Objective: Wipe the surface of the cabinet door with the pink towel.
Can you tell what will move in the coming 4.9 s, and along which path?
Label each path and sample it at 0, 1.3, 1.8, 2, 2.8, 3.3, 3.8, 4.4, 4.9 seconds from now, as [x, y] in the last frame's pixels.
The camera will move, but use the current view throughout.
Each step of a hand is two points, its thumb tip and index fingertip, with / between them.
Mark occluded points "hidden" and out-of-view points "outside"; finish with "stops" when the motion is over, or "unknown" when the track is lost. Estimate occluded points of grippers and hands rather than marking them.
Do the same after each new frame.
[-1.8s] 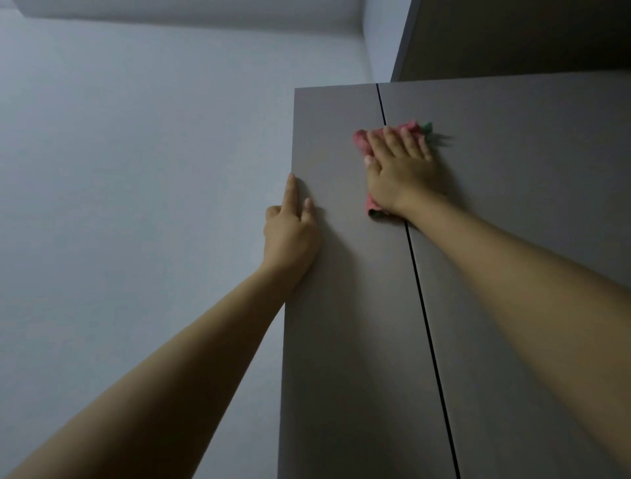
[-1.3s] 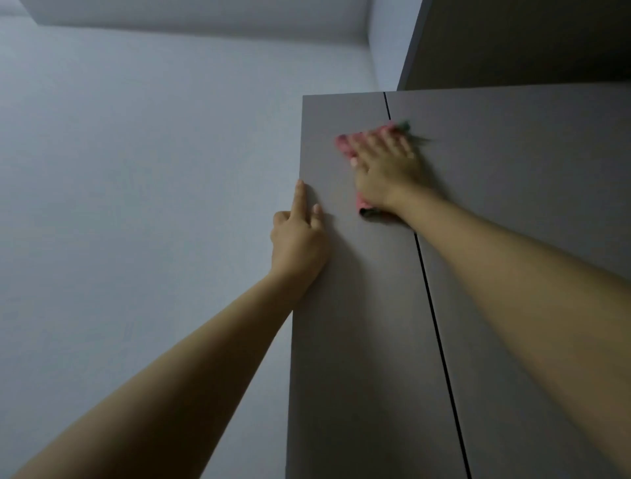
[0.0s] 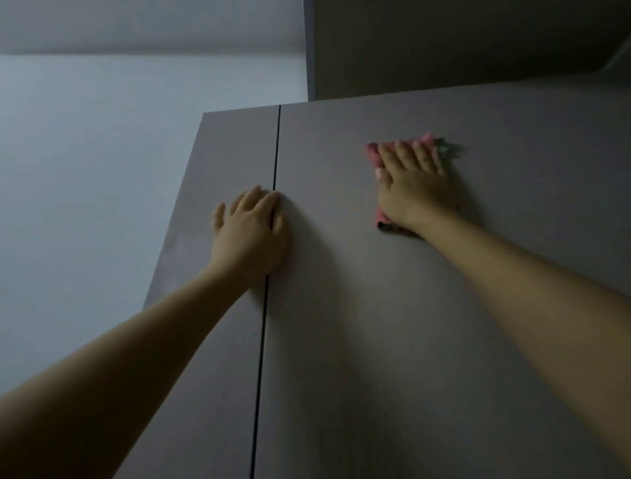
pink towel with green trim: [408, 183] [549, 187] [580, 229] [614, 193] outside outside outside outside [604, 263]
left hand: [280, 206]/[278, 185] [486, 225]/[465, 188] [531, 210]/[490, 189] [536, 219]/[495, 202] [547, 229]/[481, 209] [553, 236]/[485, 208] [554, 240]/[479, 210] [549, 239]/[488, 205] [476, 255]/[442, 228]
right hand: [380, 164]/[384, 137] [523, 170]/[516, 142] [560, 215]/[530, 177] [584, 176]/[572, 151] outside outside outside [610, 293]/[576, 252] [573, 247]/[548, 210]

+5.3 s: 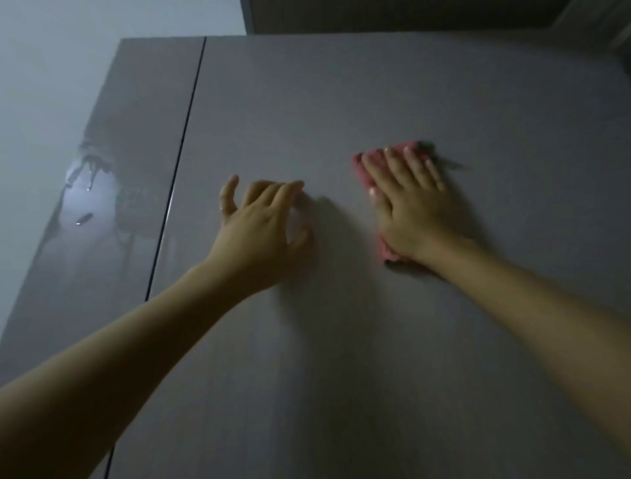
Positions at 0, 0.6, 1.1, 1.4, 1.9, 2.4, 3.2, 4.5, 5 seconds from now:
pink towel with green trim: [401, 201] [279, 246] [203, 243] [160, 227] [89, 249] [88, 342] [86, 388] [137, 372] [233, 289]
left hand: [309, 222]/[300, 182] [169, 242]/[171, 212] [93, 283]/[102, 240] [78, 288]/[95, 247] [33, 325]/[32, 267] outside [5, 385]/[7, 325] [21, 374]/outside [79, 350]/[89, 293]
right hand: [373, 188]/[371, 154] [240, 233]/[244, 195] [165, 242]/[162, 204] [117, 218]/[125, 180] [50, 245]/[36, 214] [50, 345]/[48, 304] [52, 383]/[55, 333] [105, 367]/[113, 313] [203, 279]/[205, 236]

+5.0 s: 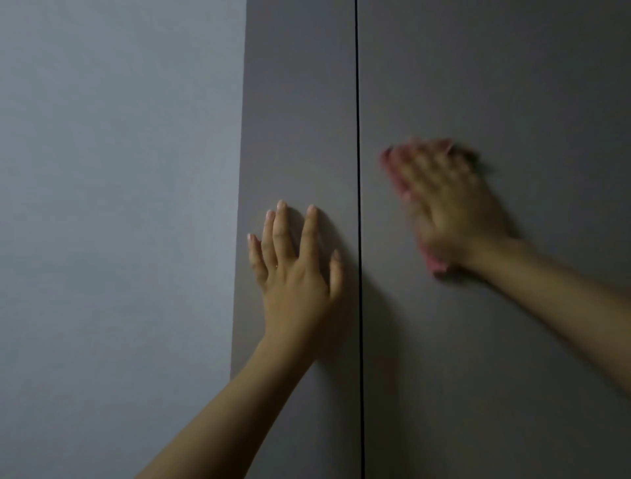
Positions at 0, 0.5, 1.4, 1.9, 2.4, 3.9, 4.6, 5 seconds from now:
pink towel with green trim: [438, 201] [529, 149] [630, 175] outside outside outside outside outside
left hand: [338, 249]/[311, 203] [410, 226]/[382, 177] [520, 246]/[488, 210] [515, 249]/[482, 212] [603, 286]/[564, 239] outside outside/[630, 255] outside
right hand: [406, 192]/[397, 151] [501, 125]/[505, 90] [600, 156]/[599, 117] [623, 156]/[626, 118] outside outside outside outside

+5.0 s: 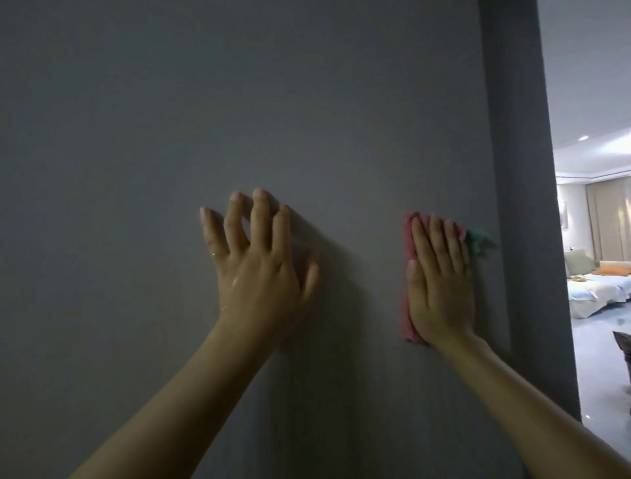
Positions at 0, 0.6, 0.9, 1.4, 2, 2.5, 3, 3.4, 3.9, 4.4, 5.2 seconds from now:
pink towel with green trim: [436, 277] [446, 265] [415, 328] [423, 309] [363, 301] [301, 324] [270, 345] [242, 350] [199, 379] [118, 386] outside
left hand: [308, 252]/[271, 211] [303, 254]/[271, 211] [303, 255]/[273, 211] [300, 257]/[273, 211] [297, 256]/[276, 212] [214, 290]/[196, 241] [197, 295]/[185, 245] [123, 312]/[106, 257] [54, 334]/[47, 273] outside outside
right hand: [413, 253]/[422, 216] [424, 245]/[434, 209] [388, 310]/[387, 266] [400, 287]/[404, 246] [338, 282]/[351, 240] [266, 311]/[270, 264] [227, 343]/[213, 291] [198, 347]/[180, 296] [146, 383]/[119, 336] [72, 380]/[52, 325] outside

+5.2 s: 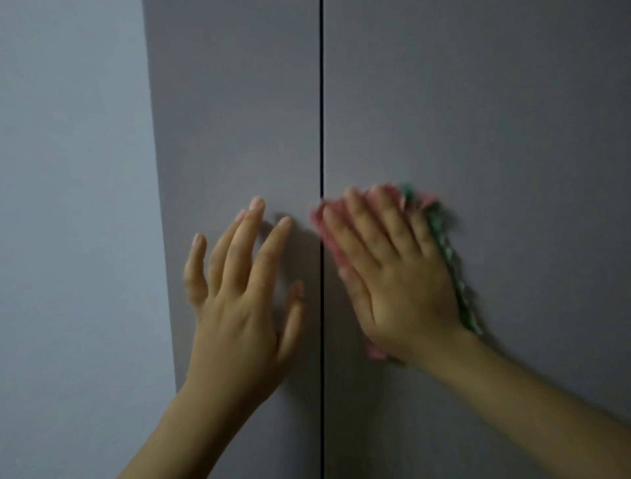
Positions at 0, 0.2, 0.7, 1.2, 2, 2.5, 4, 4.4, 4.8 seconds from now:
pink towel with green trim: [391, 270] [395, 235] [283, 207] [265, 240] [269, 390] [307, 388] [516, 240] [555, 274] [619, 299]
left hand: [296, 279]/[281, 219] [245, 295]/[223, 236] [194, 324]/[157, 268] [186, 344]/[185, 298] [178, 362]/[181, 315] [212, 361]/[177, 316] [374, 331]/[326, 286] [437, 320]/[397, 271] [516, 323]/[480, 266]
right hand: [347, 255]/[337, 199] [355, 216]/[349, 159] [236, 199]/[227, 140] [218, 241]/[198, 188] [229, 385]/[209, 338] [279, 377]/[259, 329] [473, 224]/[476, 168] [507, 264]/[489, 214] [575, 288]/[559, 238]

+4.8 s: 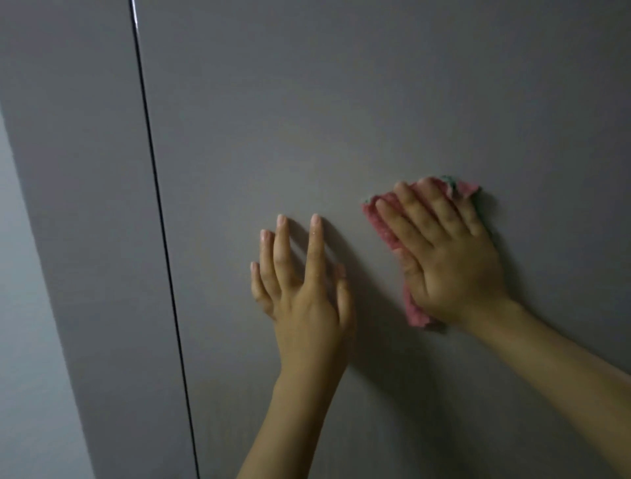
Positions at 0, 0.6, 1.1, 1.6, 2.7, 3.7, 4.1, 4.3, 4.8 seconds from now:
pink towel with green trim: [432, 247] [539, 223] [556, 231] [609, 270] outside [629, 317] [608, 316] [553, 355] [520, 337]
left hand: [338, 269]/[311, 218] [385, 254]/[313, 215] [429, 264]/[391, 209] [508, 277]/[485, 221] [533, 274]/[495, 225] [531, 277]/[496, 223] [521, 280]/[496, 223] [496, 284]/[482, 223] [375, 298]/[356, 240]
right hand: [398, 238]/[387, 191] [514, 200]/[542, 151] [530, 212]/[559, 167] [584, 249]/[612, 209] outside [618, 296]/outside [597, 294]/outside [510, 339]/[508, 295] [476, 319]/[473, 276]

